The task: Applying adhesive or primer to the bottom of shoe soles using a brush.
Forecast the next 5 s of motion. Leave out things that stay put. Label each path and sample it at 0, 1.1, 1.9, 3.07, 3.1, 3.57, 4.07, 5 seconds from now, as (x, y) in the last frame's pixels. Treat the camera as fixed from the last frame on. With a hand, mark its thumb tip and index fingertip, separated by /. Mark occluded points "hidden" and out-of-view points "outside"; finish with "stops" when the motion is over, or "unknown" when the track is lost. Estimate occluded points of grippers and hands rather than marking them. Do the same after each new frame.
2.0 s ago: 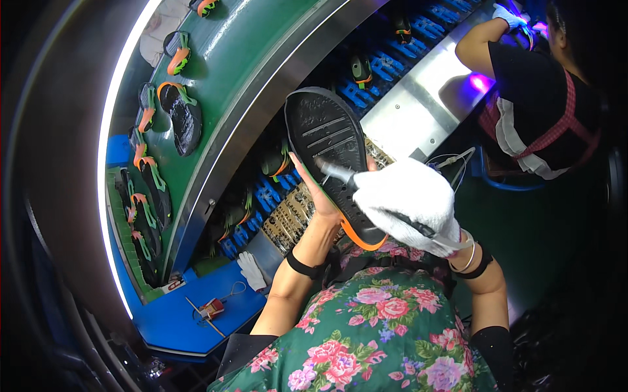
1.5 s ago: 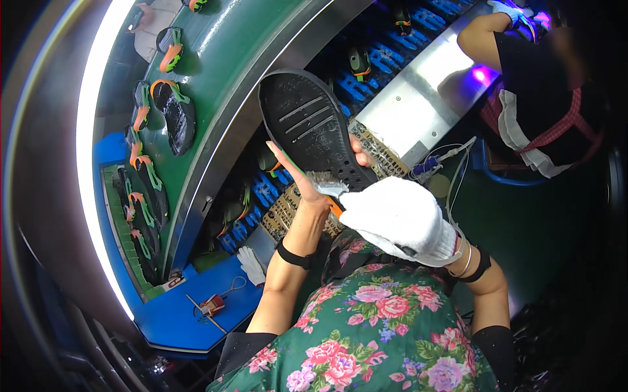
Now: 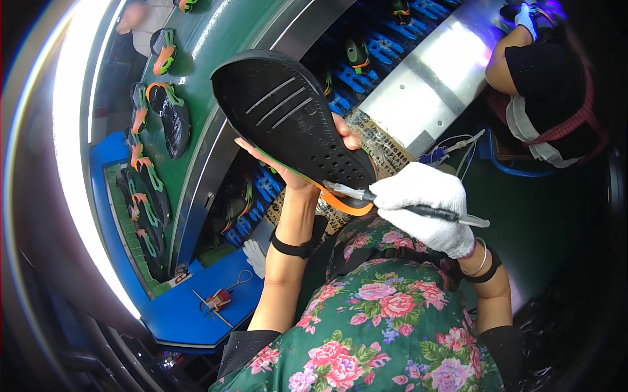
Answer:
black shoe sole with orange and green trim: (299, 132) (309, 117) (328, 114) (384, 131) (382, 132) (392, 148) (366, 140) (374, 144)
glue brush with feed tube: (385, 201) (384, 207) (406, 200) (402, 223) (402, 229) (397, 201) (404, 184) (415, 164)
left hand: (228, 151)/(320, 104) (236, 139)/(334, 107) (245, 122)/(350, 92) (326, 90)/(399, 110) (325, 92)/(397, 109) (370, 101)/(401, 134) (319, 107)/(382, 120) (330, 146)/(368, 133)
right hand: (384, 214)/(381, 201) (389, 222)/(390, 216) (406, 209)/(405, 198) (405, 240)/(393, 231) (408, 244)/(397, 234) (401, 229)/(387, 226) (409, 194)/(402, 184) (406, 176)/(405, 162)

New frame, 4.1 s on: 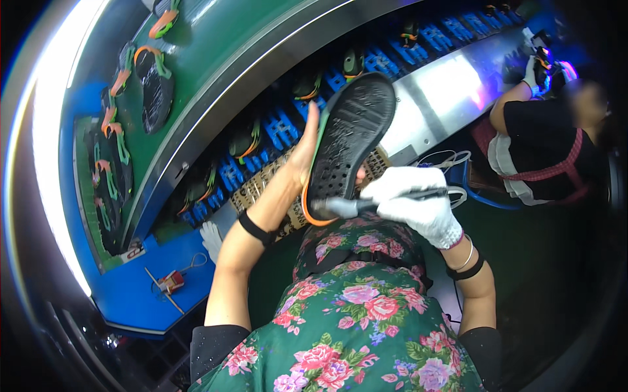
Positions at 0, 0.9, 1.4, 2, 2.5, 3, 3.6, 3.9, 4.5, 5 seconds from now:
black shoe sole with orange and green trim: (346, 147) (354, 153) (363, 152) (368, 151) (362, 153) (348, 130) (339, 120) (344, 124) (371, 125) (408, 144)
glue brush with feed tube: (381, 201) (397, 183) (407, 159) (403, 167) (396, 213) (398, 193) (409, 190) (408, 213) (395, 238) (392, 248)
left hand: (306, 104)/(368, 130) (309, 146)/(351, 141) (325, 144)/(386, 144) (335, 156)/(391, 153) (333, 155)/(394, 143) (327, 134)/(380, 115) (306, 117)/(387, 112) (305, 122)/(387, 120) (329, 125)/(401, 123) (366, 133)/(406, 138)
right hand: (383, 211)/(379, 200) (385, 193)/(388, 180) (411, 188)/(411, 174) (394, 208)/(399, 175) (398, 231)/(401, 211) (389, 221)/(388, 208) (402, 212)/(404, 203) (403, 221)/(408, 214) (394, 255)/(388, 248) (394, 265)/(384, 257)

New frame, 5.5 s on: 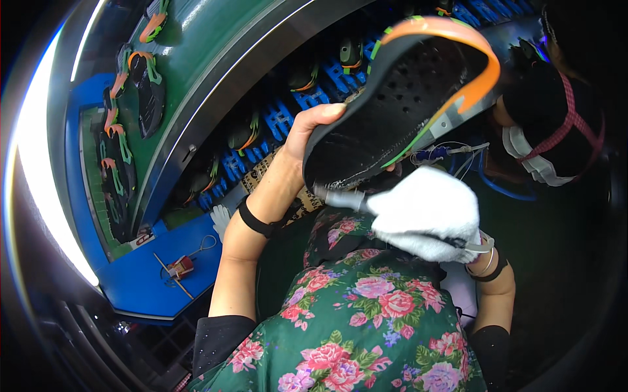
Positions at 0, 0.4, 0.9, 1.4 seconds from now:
black shoe sole with orange and green trim: (394, 106) (360, 75) (364, 96) (365, 112)
glue brush with feed tube: (381, 209) (380, 182) (408, 165) (393, 168)
left hand: (325, 98)/(386, 112) (289, 74)/(399, 89) (318, 92)/(377, 91) (328, 108)/(382, 107)
right hand: (381, 231)/(375, 220) (375, 209)/(374, 194) (403, 182)/(404, 166) (389, 179)/(386, 146)

